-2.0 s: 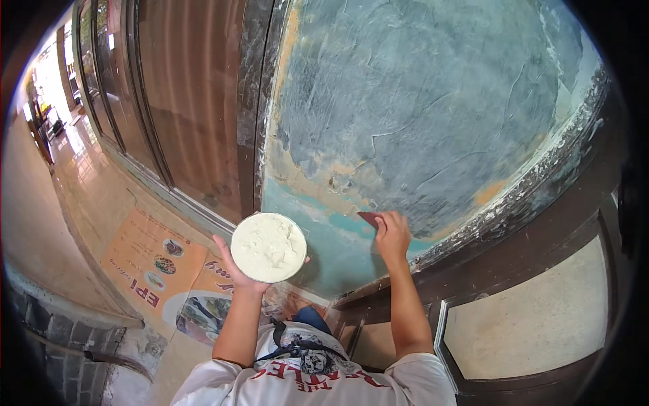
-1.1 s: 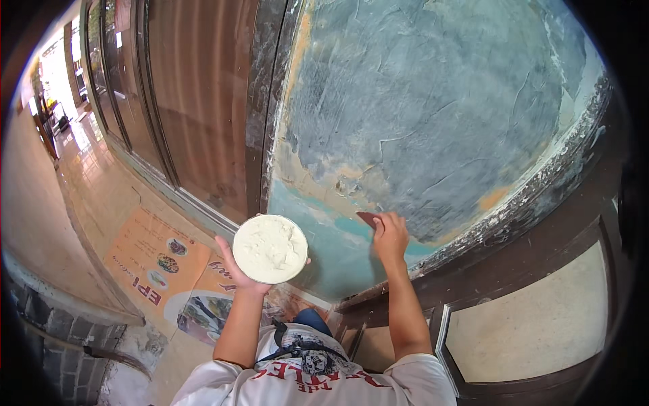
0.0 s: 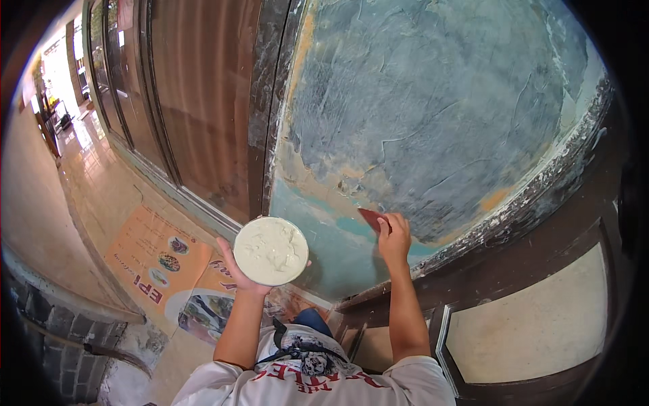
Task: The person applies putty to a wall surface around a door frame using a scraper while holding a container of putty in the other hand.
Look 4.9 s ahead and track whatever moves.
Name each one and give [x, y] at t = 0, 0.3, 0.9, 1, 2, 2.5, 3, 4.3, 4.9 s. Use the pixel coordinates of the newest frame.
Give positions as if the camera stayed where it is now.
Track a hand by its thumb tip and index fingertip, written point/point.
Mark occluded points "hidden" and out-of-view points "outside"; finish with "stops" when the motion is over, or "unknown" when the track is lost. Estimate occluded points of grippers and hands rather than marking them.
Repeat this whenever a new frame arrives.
round container of white putty: [271, 251] [271, 251] [273, 250] [275, 251] [290, 252] [286, 254] [293, 234] [307, 224] [307, 224]
red plastic putty scraper: [372, 218] [370, 217] [380, 221] [376, 228] [353, 266] [359, 259] [368, 229] [375, 214] [397, 215]
right hand: [380, 219]/[383, 216] [377, 218]/[380, 216] [388, 222]/[389, 219] [384, 227]/[386, 224] [364, 247]/[356, 242] [372, 248]/[368, 245] [376, 257]/[363, 247] [389, 235]/[375, 223] [407, 217]/[409, 213]

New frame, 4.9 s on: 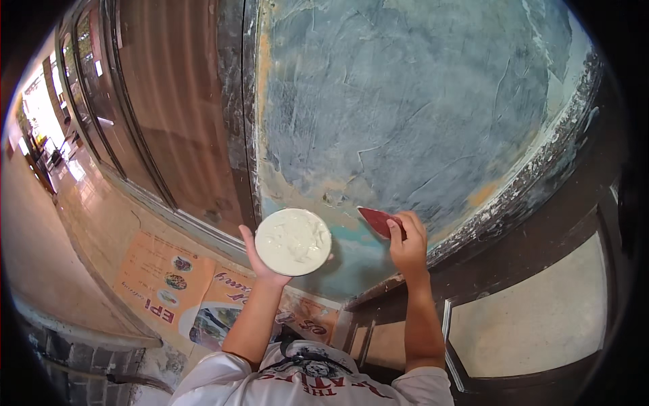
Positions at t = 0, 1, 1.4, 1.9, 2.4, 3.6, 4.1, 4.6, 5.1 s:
round container of white putty: [293, 242] [272, 253] [272, 252] [274, 250] [269, 251] [265, 251] stops
red plastic putty scraper: [380, 221] [368, 231] [366, 234] [367, 232] [369, 229] [363, 237] [367, 237] [369, 235] [370, 232]
left hand: [240, 226]/[290, 210] [221, 245]/[262, 224] [221, 244]/[262, 222] [224, 243]/[267, 221] [219, 243]/[261, 220] [213, 246]/[255, 221] [213, 248]/[252, 224] stops
right hand: [391, 222]/[392, 217] [374, 230]/[376, 228] [373, 233]/[376, 230] [373, 232]/[375, 230] [376, 229]/[379, 227] [370, 237]/[372, 234] [375, 236]/[377, 234] [375, 234]/[377, 232] [377, 230]/[381, 228]

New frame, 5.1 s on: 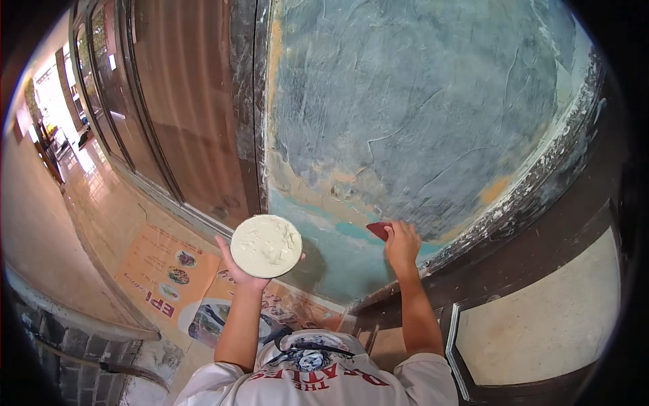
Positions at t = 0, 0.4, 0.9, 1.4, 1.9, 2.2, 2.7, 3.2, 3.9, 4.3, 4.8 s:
round container of white putty: [266, 246] [268, 245] [268, 244] [268, 243] [267, 245] [269, 245] [293, 251] [298, 251] [273, 225] [265, 232] [292, 242]
red plastic putty scraper: [379, 230] [379, 230] [379, 227] [379, 223] [383, 229] [375, 236] [374, 248] [376, 246] [347, 198] [343, 209] [356, 224]
right hand: [387, 229]/[390, 226] [384, 230]/[387, 227] [387, 227]/[389, 225] [388, 223]/[391, 220] [391, 230]/[394, 227] [384, 235]/[387, 232] [385, 224]/[378, 223] [379, 224]/[369, 227] [365, 223]/[354, 219] [349, 244]/[342, 241] [365, 255]/[357, 250]

